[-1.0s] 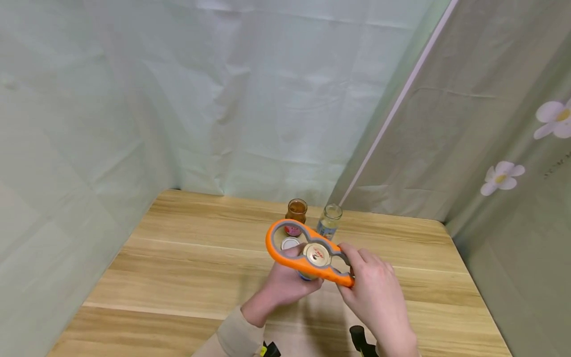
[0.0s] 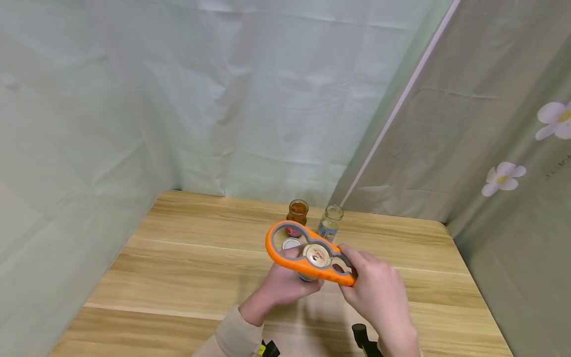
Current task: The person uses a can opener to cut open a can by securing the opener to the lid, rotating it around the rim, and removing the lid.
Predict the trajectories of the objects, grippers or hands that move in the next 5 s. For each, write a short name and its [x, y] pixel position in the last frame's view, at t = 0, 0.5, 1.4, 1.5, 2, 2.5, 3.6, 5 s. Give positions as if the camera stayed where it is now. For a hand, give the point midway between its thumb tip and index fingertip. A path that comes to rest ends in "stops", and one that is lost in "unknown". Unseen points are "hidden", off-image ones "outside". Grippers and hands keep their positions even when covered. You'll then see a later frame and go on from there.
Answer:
orange and gray jar opener: [310, 254] [311, 255] [311, 260] [311, 260] [311, 263] [311, 265] [317, 262] [342, 240]
blue-labeled glass jar of yellow food: [309, 274] [309, 276] [311, 280] [311, 280] [311, 283] [311, 284] [307, 278] [267, 230]
gold metal lid with white underside: [317, 256] [317, 257] [318, 262] [318, 262] [318, 265] [318, 267] [324, 265] [346, 244]
left hand: [319, 268] [319, 271] [319, 277] [320, 277] [320, 280] [323, 280] [317, 288] [275, 237]
right hand: [331, 262] [334, 264] [331, 265] [331, 266] [332, 266] [331, 267] [336, 262] [354, 250]

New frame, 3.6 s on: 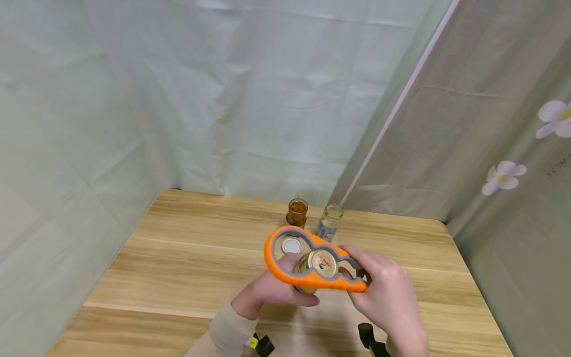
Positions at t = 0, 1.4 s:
orange and gray jar opener: [316, 261] [341, 239]
blue-labeled glass jar of yellow food: [306, 278] [266, 229]
gold metal lid with white underside: [323, 264] [345, 243]
left hand: [316, 287] [274, 236]
right hand: [335, 262] [353, 249]

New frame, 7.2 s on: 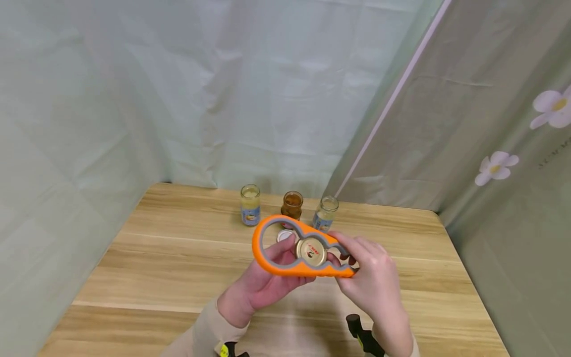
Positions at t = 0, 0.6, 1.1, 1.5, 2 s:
orange and gray jar opener: [303, 249] [302, 253] [301, 257] [305, 254] [319, 239]
gold metal lid with white underside: [311, 251] [310, 256] [308, 258] [301, 256] [282, 237]
left hand: [297, 239] [298, 244] [294, 248] [293, 247] [268, 231]
right hand: [321, 246] [319, 249] [317, 251] [320, 249] [331, 241]

